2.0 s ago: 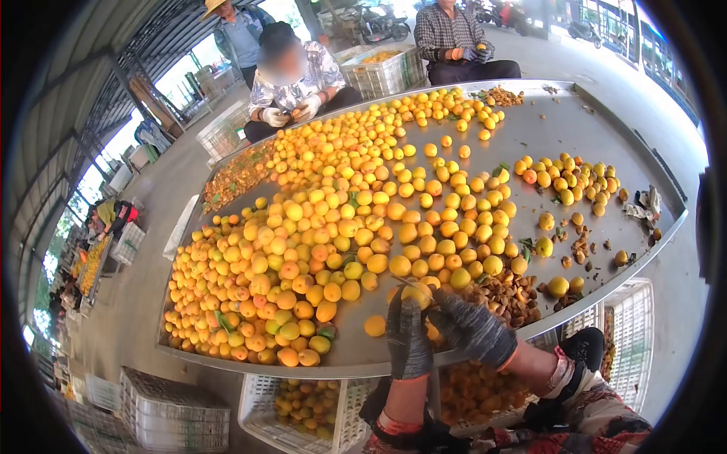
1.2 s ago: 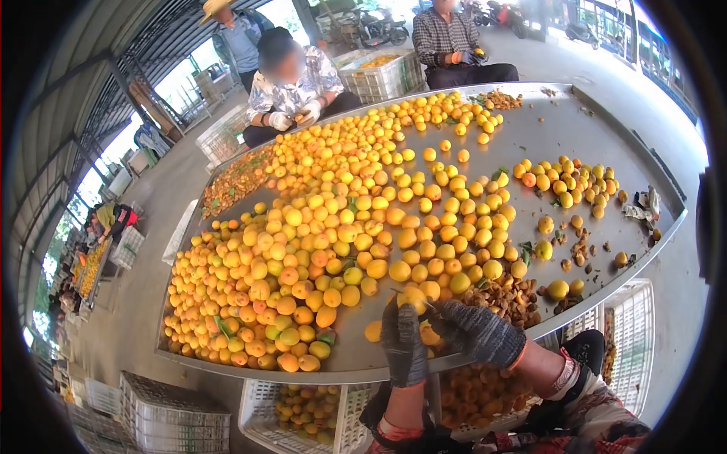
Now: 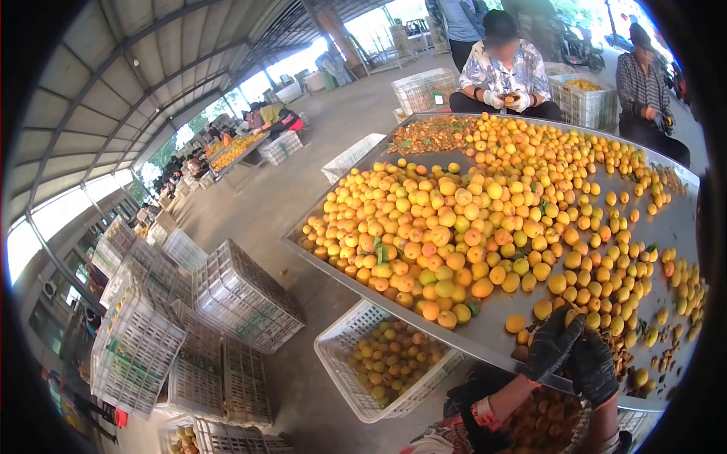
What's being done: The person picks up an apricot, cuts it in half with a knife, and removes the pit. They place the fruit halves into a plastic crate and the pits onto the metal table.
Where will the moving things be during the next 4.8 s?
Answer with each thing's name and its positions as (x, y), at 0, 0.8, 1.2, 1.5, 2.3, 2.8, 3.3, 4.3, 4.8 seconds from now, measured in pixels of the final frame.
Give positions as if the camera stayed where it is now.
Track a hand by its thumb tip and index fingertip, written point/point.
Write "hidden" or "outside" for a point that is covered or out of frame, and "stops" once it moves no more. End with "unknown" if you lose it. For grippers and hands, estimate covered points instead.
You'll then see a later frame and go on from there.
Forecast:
curved knife with red handle: hidden (586, 318) (595, 345) (625, 318) (598, 324) (607, 324) (652, 337) (668, 328) (650, 335)
yellow-orange apricot: (574, 316) (581, 320) (581, 321) (585, 336) (588, 346) (592, 337) (632, 349) (582, 348) (589, 347)
left hand: (579, 319)/(577, 317) (585, 326)/(582, 317) (571, 322)/(574, 312) (575, 330)/(581, 326) (579, 349)/(581, 337) (579, 318)/(581, 319) (595, 366)/(595, 368) (573, 328)/(580, 327) (583, 330)/(588, 329)
right hand: (576, 353)/(575, 336) (574, 356)/(576, 338) (591, 359)/(593, 345) (601, 349)/(611, 326) (580, 362)/(595, 325) (577, 351)/(596, 325) (630, 364)/(633, 342) (655, 320)/(652, 313) (614, 321)/(626, 313)

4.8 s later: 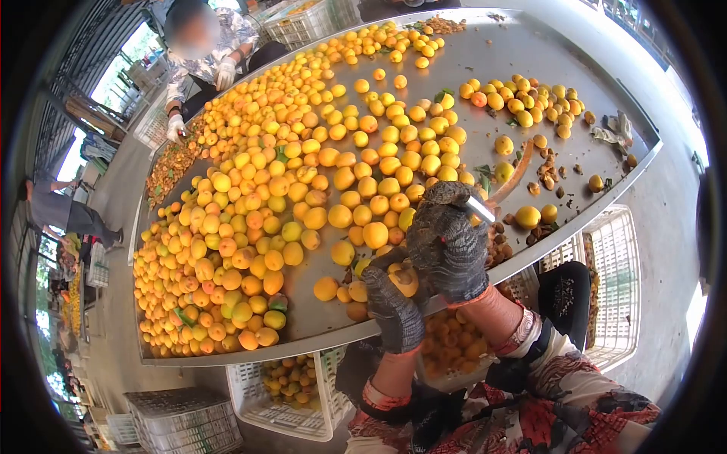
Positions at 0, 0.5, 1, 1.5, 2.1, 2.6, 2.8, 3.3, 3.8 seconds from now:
curved knife with red handle: (492, 202) (437, 173) (439, 237) (482, 178) (439, 176) (415, 258) (412, 263) (480, 194) hidden
yellow-orange apricot: (402, 279) (413, 280) (424, 282) (430, 270) (409, 267) (415, 274) (421, 278) (491, 328) hidden
left hand: (377, 270)/(393, 253) (406, 277)/(386, 255) (429, 272)/(414, 249) (425, 258)/(410, 241) (424, 256)/(406, 241) (390, 252)/(396, 245) (392, 247)/(406, 245) (468, 292)/(465, 275) (302, 280)/(324, 262)
right hand: (414, 228)/(426, 206) (413, 216)/(396, 206) (399, 277)/(394, 260) (447, 210)/(436, 195) (412, 215)/(400, 199) (426, 277)/(414, 252) (427, 276)/(425, 252) (487, 223)/(486, 203) (373, 247)/(370, 223)

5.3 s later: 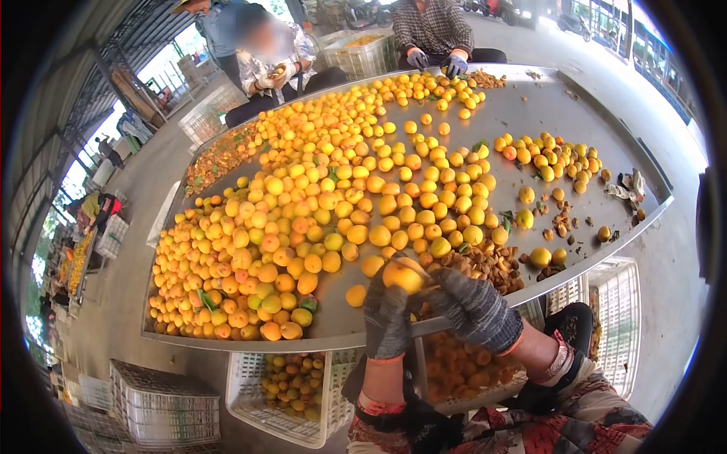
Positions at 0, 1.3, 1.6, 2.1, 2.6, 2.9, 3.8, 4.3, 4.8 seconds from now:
curved knife with red handle: (425, 277) (428, 263) (426, 263) (427, 262) (434, 265) (441, 268) (436, 262) (441, 263) (441, 265)
yellow-orange apricot: (402, 276) (416, 269) (410, 268) (412, 269) (415, 266) (428, 274) (426, 264) (429, 268) (432, 266)
left hand: (402, 285)/(400, 264) (395, 276)/(410, 264) (400, 272)/(405, 262) (415, 270)/(406, 256) (414, 275)/(410, 265) (436, 284)/(423, 262) (413, 270)/(418, 262) (425, 273)/(420, 260) (416, 268)/(423, 259)
right hand: (442, 303)/(438, 277) (445, 305)/(439, 279) (446, 297)/(433, 275) (442, 299)/(434, 275) (454, 303)/(444, 273) (468, 298)/(453, 270) (450, 296)/(444, 273) (467, 292)/(453, 265) (460, 299)/(453, 275)

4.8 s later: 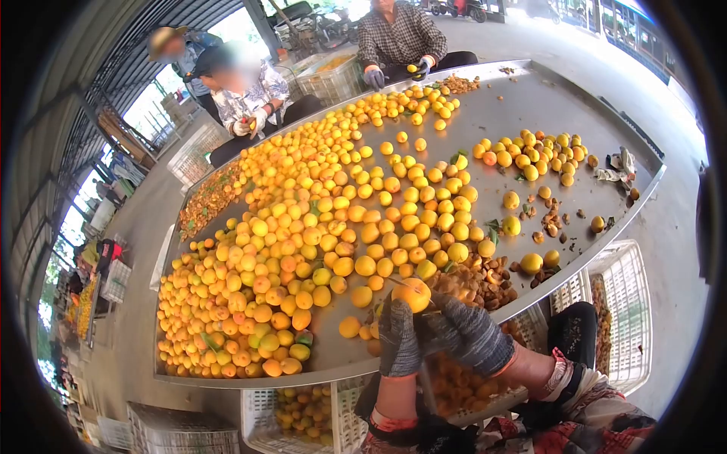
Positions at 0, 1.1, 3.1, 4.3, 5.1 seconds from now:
curved knife with red handle: (419, 294) (412, 299) (461, 246) (449, 257) (449, 267)
left hand: (393, 301)/(404, 288) (387, 301)/(401, 295) (393, 302)/(410, 280) (465, 326)/(464, 302) (400, 302)/(416, 288)
right hand: (442, 325)/(433, 303) (431, 330)/(428, 307) (473, 266)/(464, 264) (450, 280)/(446, 252) (449, 302)/(443, 281)

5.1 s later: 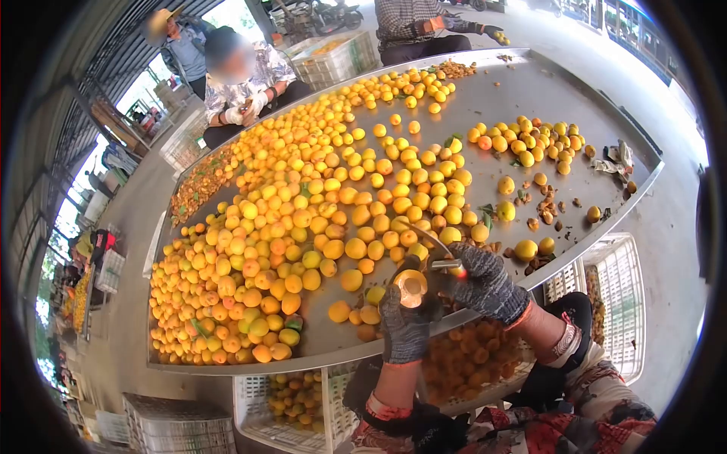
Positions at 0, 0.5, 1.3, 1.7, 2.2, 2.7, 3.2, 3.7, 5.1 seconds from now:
curved knife with red handle: (441, 250) (498, 199) (453, 202) (405, 312) (407, 285) (419, 285) (415, 286) (500, 222) (457, 332)
yellow-orange apricot: (410, 287) (413, 289) (425, 291) (419, 288) (412, 284) (404, 280) (414, 290) hidden hidden
left hand: (390, 286)/(407, 271) (434, 292)/(416, 276) (426, 285)/(411, 271) (430, 288)/(413, 275) (381, 272)/(404, 269) (378, 269)/(405, 271) (381, 275)/(405, 274) (468, 346)/(468, 337) (386, 320)/(406, 313)
right hand: (441, 286)/(435, 264) (469, 217)/(457, 197) (433, 228)/(422, 219) (394, 319)/(381, 296) (419, 283)/(411, 269) (434, 298)/(424, 272) (433, 318)/(429, 294) (494, 258)/(497, 241) (460, 345)/(460, 340)

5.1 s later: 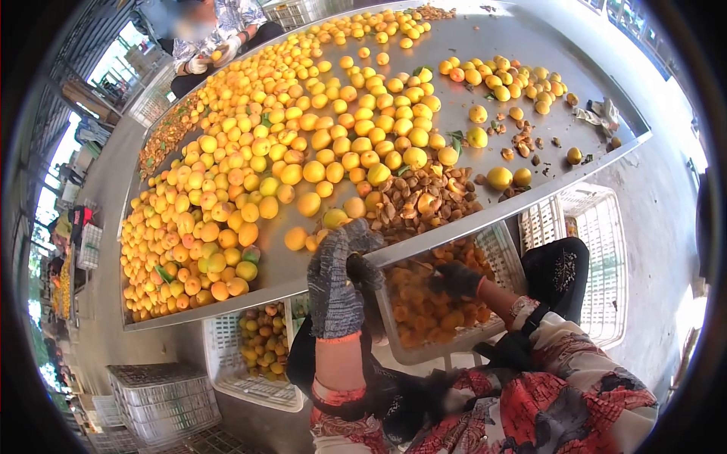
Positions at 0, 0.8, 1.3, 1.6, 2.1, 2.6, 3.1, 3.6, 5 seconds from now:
curved knife with red handle: (427, 268) (453, 195) (381, 134) (343, 106) (348, 151) (346, 187) (349, 187) (360, 180) (364, 185)
yellow-orange apricot: hidden hidden hidden (334, 133) (314, 185) (323, 194) (329, 193) (347, 190) (352, 188)
left hand: (336, 233)/(361, 229) (317, 211)/(336, 204) (324, 184)/(340, 180) (324, 174)/(318, 167) (308, 195)/(303, 169) (318, 196)/(325, 179) (328, 197)/(331, 174) (343, 195)/(340, 179) (343, 191)/(339, 181)
right hand: (431, 282)/(431, 277) (460, 228)/(457, 203) (358, 129)/(362, 119) (339, 132)/(340, 125) (379, 173)/(367, 154) (374, 220)/(358, 191) (371, 229)/(359, 188) (398, 219)/(374, 202) (397, 223)/(373, 195)

